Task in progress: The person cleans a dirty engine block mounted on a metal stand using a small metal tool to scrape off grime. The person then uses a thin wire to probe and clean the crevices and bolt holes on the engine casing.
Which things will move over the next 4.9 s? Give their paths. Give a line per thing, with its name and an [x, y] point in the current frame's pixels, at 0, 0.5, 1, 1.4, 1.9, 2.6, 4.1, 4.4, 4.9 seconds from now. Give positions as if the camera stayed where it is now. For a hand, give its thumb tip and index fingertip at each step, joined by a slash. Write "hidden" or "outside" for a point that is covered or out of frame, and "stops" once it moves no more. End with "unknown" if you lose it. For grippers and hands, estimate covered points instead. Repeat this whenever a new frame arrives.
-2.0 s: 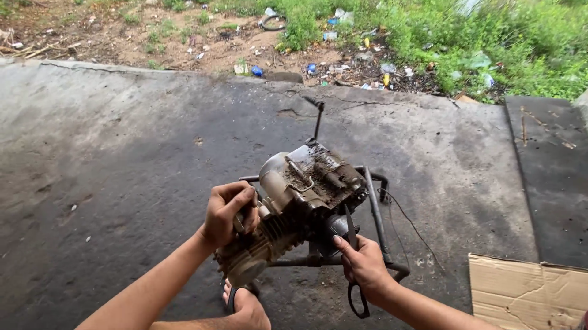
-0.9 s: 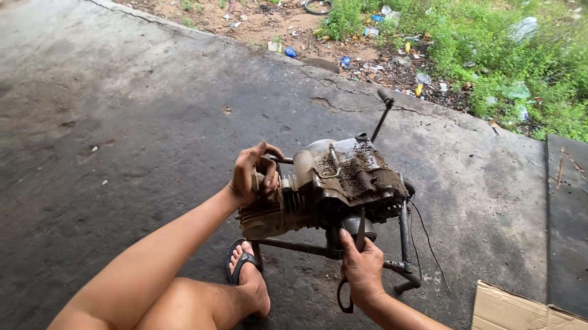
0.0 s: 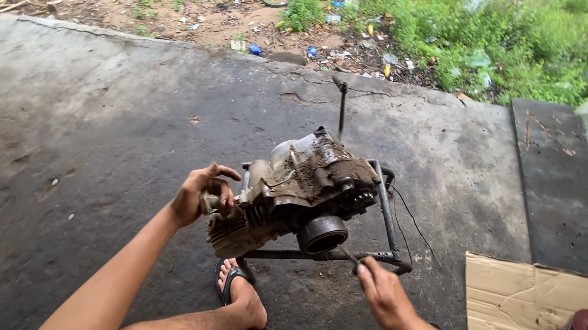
black-handled metal scissors: [372, 280] [392, 262] [378, 261] [387, 251] [387, 247] [389, 256] [381, 257] [385, 250] [397, 238]
left hand: [212, 162]/[237, 177] [235, 165]/[235, 162] [240, 170]/[236, 163] [250, 176]/[243, 166] [256, 189]/[245, 169] [265, 189]/[258, 154] [308, 176]/[309, 146] stops
right hand: [358, 266]/[357, 272] [373, 250]/[376, 250] [355, 240]/[362, 245] [376, 237]/[379, 238] [364, 233]/[373, 239] [359, 234]/[368, 243] [360, 230]/[370, 238] [370, 233]/[373, 235] [374, 222]/[382, 231]

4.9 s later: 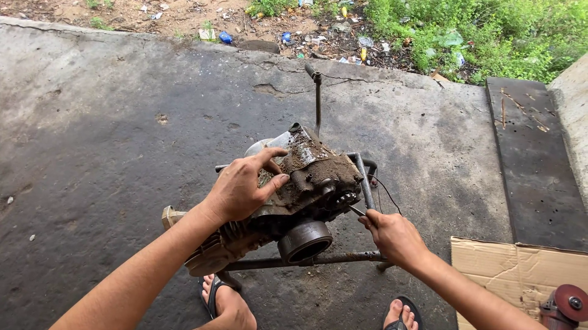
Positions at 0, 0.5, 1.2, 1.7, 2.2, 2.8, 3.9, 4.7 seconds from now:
dirty motorcycle engine block: [274, 200] [273, 202] [273, 203] [275, 202] [276, 202] [275, 201] [286, 189] [282, 195]
black-handled metal scissors: [386, 235] [374, 245] [367, 265] [359, 257] [365, 262] [363, 255] [351, 256] [332, 261]
left hand: [286, 180]/[285, 151] [287, 181]/[285, 153] [283, 178]/[283, 155] [285, 179]/[285, 157] [284, 180]/[284, 160] [282, 178]/[283, 157] [275, 182]/[261, 161] [278, 184]/[262, 170]
right hand: [361, 220]/[370, 227] [346, 220]/[352, 233] [340, 228]/[346, 242] [340, 226]/[348, 235] [343, 237]/[353, 242] [343, 232]/[352, 237] [335, 241]/[339, 240] [320, 254]/[326, 250]

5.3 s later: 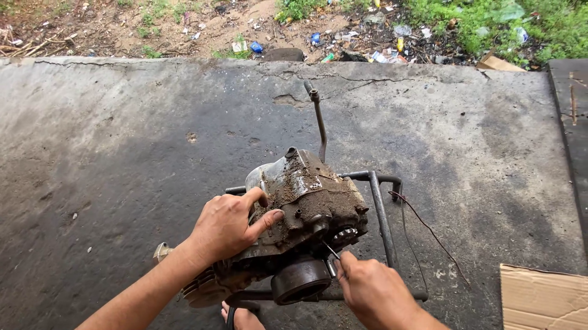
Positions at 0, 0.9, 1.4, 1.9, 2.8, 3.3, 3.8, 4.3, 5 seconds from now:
dirty motorcycle engine block: [280, 229] [273, 240] stops
black-handled metal scissors: [361, 282] [385, 260] [370, 259] [371, 258] [375, 270] [387, 259] [381, 261] [384, 259] [381, 269]
right hand: [341, 263]/[351, 267] [371, 253]/[367, 209] [354, 257]/[353, 211] [349, 260]/[355, 211] [352, 251]/[358, 213] [375, 250]/[374, 210] [361, 258]/[365, 213] [369, 258]/[371, 215] [363, 249]/[360, 212]

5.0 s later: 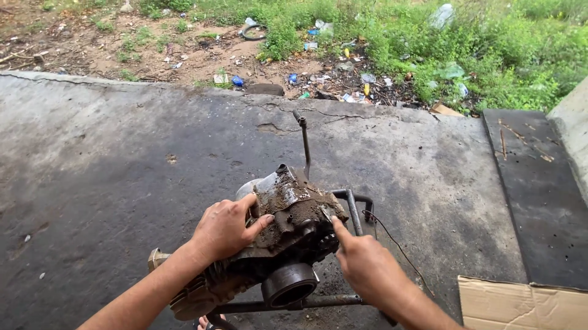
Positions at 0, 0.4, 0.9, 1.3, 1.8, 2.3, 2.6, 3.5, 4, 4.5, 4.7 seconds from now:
black-handled metal scissors: [358, 264] [360, 256] [359, 264] [370, 255] [366, 264] [366, 255] [369, 255] [375, 282] [381, 276] [373, 279] [368, 276]
right hand: [343, 247]/[339, 216] [347, 243]/[343, 212] [348, 250]/[346, 214] [354, 248]/[351, 215] [347, 257]/[350, 220] [352, 243]/[349, 212] [354, 242]/[351, 213] [355, 262]/[352, 230] [361, 256]/[355, 224] [356, 257]/[353, 228] [353, 259]/[348, 229]

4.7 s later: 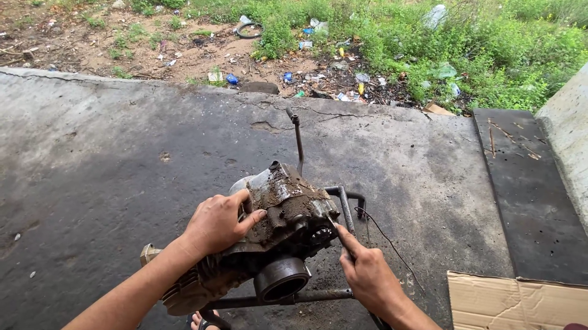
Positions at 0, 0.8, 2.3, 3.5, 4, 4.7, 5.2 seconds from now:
black-handled metal scissors: [360, 270] [376, 269] [349, 254] [337, 258] [333, 265] [335, 272] [332, 274]
left hand: [263, 216]/[244, 210] [262, 215]/[243, 209] [266, 217]/[248, 207] [270, 215]/[258, 211] stops
right hand: [346, 254]/[341, 225] [356, 253]/[349, 229] [329, 227]/[323, 204] [314, 236]/[316, 207] [310, 247]/[307, 217] [315, 255]/[308, 221] [312, 254]/[307, 225]

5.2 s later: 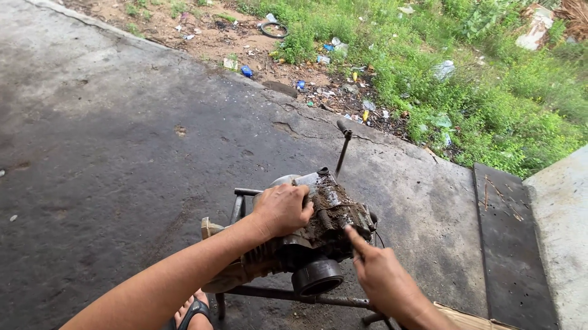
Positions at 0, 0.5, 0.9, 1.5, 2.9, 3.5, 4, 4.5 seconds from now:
black-handled metal scissors: [371, 275] [373, 269] [374, 264] [372, 263] [378, 264] [376, 263] [383, 273] [382, 274]
right hand: [356, 253]/[350, 225] [354, 243]/[348, 215] [358, 239]/[355, 213] [356, 242]/[351, 209] [369, 247]/[362, 218] [364, 246]/[360, 213] [369, 256]/[367, 222] [366, 257]/[366, 222]

